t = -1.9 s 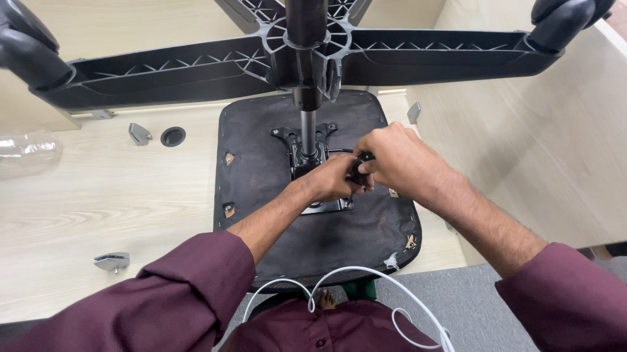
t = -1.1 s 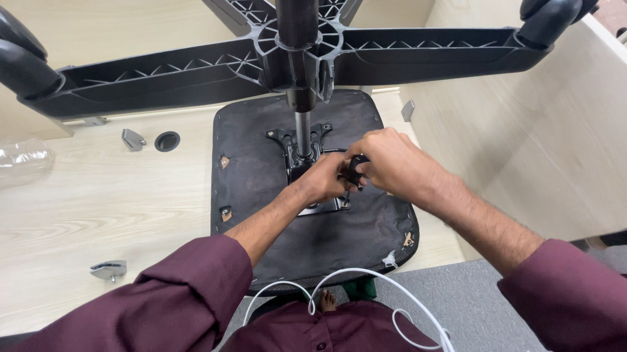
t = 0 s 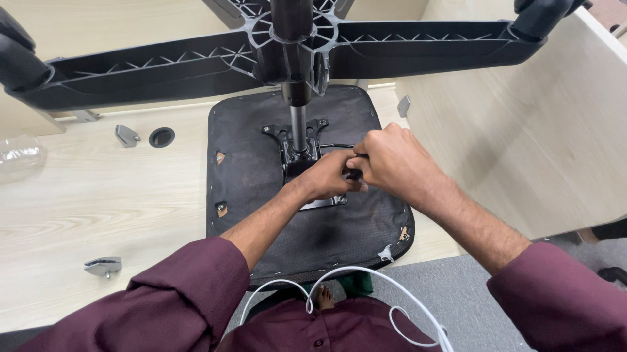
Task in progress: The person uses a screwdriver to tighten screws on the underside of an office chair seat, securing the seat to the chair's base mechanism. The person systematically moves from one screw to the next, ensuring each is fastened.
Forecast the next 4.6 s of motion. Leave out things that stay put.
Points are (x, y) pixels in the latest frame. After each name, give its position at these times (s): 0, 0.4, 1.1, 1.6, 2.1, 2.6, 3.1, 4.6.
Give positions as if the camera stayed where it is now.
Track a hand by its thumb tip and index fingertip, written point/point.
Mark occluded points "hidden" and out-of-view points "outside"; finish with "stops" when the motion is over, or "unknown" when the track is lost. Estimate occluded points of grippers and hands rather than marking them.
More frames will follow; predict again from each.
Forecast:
left hand: (360, 187)/(363, 172) (349, 182)/(365, 173) (345, 177)/(358, 169) (358, 184)/(364, 172) (365, 187)/(358, 164) (347, 179)/(360, 170) (358, 186)/(355, 178) (320, 222)/(339, 201)
right hand: (353, 163)/(358, 160) (361, 162)/(363, 157) (359, 161)/(361, 154) (345, 158)/(383, 162) (344, 160)/(373, 163) (366, 158)/(367, 152) (344, 157)/(381, 160) (362, 152)/(393, 158)

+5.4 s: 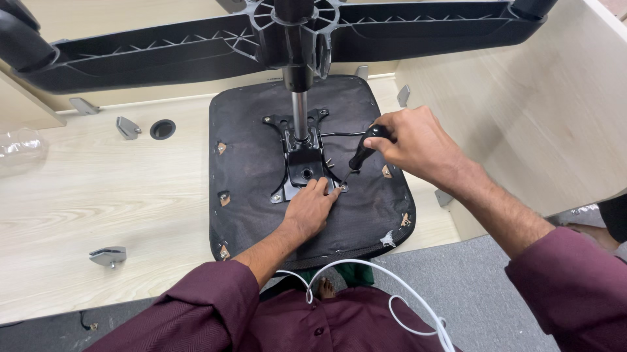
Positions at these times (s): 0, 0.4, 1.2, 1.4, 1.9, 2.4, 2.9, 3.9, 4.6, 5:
left hand: (319, 214)/(339, 187) (320, 214)/(338, 187) (365, 180)/(352, 157) (360, 166)/(354, 155) (362, 170)/(356, 160) (364, 173)/(354, 161) (363, 171)/(355, 156) (363, 173)/(357, 150) (359, 174)/(355, 154) (358, 170)/(357, 157)
right hand: (373, 145)/(380, 139) (370, 148)/(376, 135) (355, 138)/(392, 141) (348, 140)/(378, 131) (350, 139)/(366, 144) (345, 138)/(383, 150) (345, 141)/(378, 145) (351, 149)/(374, 145) (352, 158)/(362, 145) (353, 160)/(369, 147)

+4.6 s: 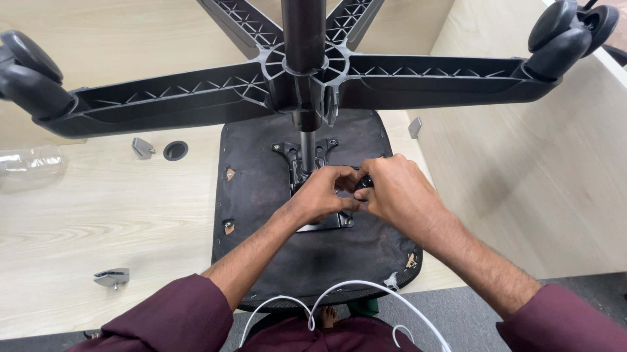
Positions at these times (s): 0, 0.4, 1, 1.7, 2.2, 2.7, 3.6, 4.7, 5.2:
black-handled screwdriver: (362, 188) (363, 187) (355, 197) (376, 195) (415, 192) (437, 236) (435, 263) (449, 252) (455, 230)
small metal screw: hidden hidden hidden hidden hidden (392, 213) (415, 259) stops
left hand: (363, 211)/(360, 190) (363, 207)/(363, 193) (352, 216)/(350, 200) (341, 190)/(340, 189) (349, 188)/(345, 186) (385, 213)/(387, 212) (356, 279)/(367, 239) (382, 270)/(410, 252) (382, 276)/(414, 259)
right hand: (356, 197)/(367, 184) (357, 199)/(374, 186) (363, 195)/(366, 183) (378, 192)/(383, 179) (433, 169)/(443, 177) (397, 223)/(401, 213) (419, 265)/(419, 265) (442, 223)/(455, 221) (458, 215)/(472, 207)

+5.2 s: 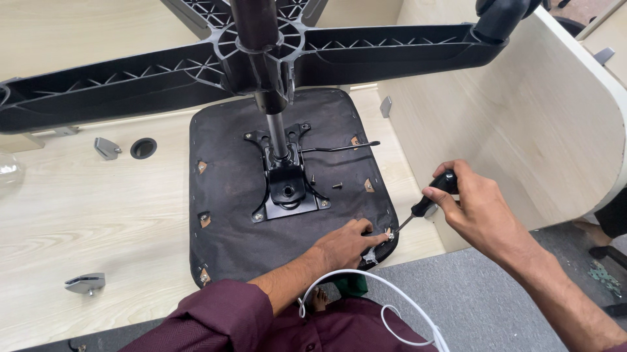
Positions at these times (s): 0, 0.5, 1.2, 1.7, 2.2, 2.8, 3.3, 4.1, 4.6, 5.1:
left hand: (360, 258)/(390, 238) (360, 258)/(389, 237) (360, 257)/(388, 235) (425, 221)/(423, 200) (427, 230)/(422, 205) (434, 219)/(434, 183) (428, 224)/(430, 187) (434, 226)/(435, 189) (434, 222)/(437, 186) (432, 227)/(430, 191)
right hand: (425, 190)/(439, 181) (421, 198)/(434, 190) (408, 203)/(441, 198) (412, 190)/(438, 175) (413, 209)/(428, 187) (420, 201)/(415, 187) (405, 212)/(412, 192) (420, 213)/(427, 184) (416, 219)/(421, 194) (412, 217)/(416, 201)

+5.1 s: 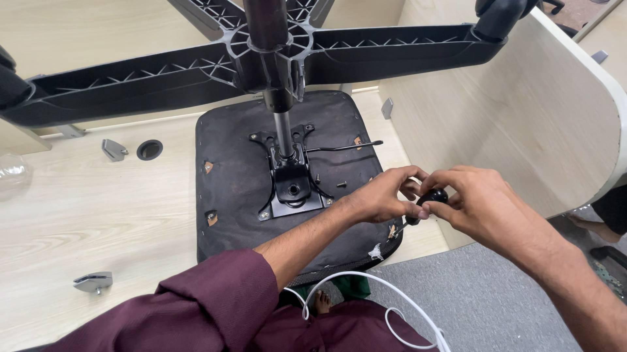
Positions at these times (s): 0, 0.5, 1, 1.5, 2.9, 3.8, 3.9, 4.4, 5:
left hand: (432, 220)/(430, 187) (430, 221)/(432, 191) (432, 220)/(430, 184) (432, 218)/(428, 191) (431, 219)/(430, 185) (431, 214)/(440, 184) (426, 205)/(429, 176) (427, 223)/(429, 189) (429, 219)/(427, 185)
right hand: (414, 209)/(417, 195) (426, 207)/(421, 191) (421, 206)/(422, 189) (420, 203)/(431, 187) (423, 209)/(434, 197) (421, 191)/(457, 211) (423, 195)/(456, 202) (417, 198)/(448, 200) (416, 210)/(443, 190)

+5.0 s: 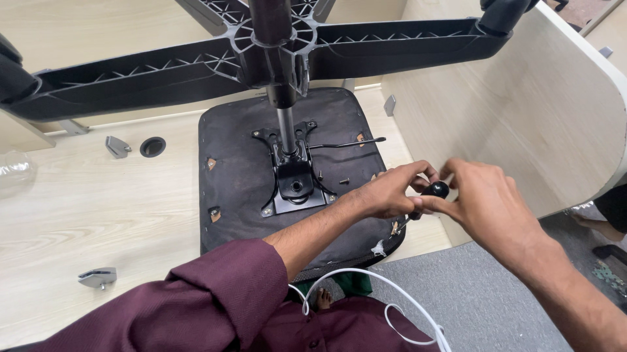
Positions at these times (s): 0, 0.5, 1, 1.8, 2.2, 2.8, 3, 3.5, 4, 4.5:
left hand: (434, 217)/(432, 182) (436, 218)/(435, 182) (430, 214)/(432, 188) (432, 226)/(437, 196) (429, 224)/(431, 192) (431, 222)/(431, 199) (432, 211)/(431, 182) (433, 213)/(432, 184) (427, 223)/(434, 204) (423, 218)/(430, 196)
right hand: (421, 208)/(448, 187) (423, 200)/(432, 188) (422, 203)/(425, 188) (425, 207)/(457, 217) (420, 201)/(447, 198) (422, 197)/(452, 203) (425, 198)/(426, 184) (425, 207)/(427, 196) (417, 199)/(438, 204) (423, 208)/(425, 193)

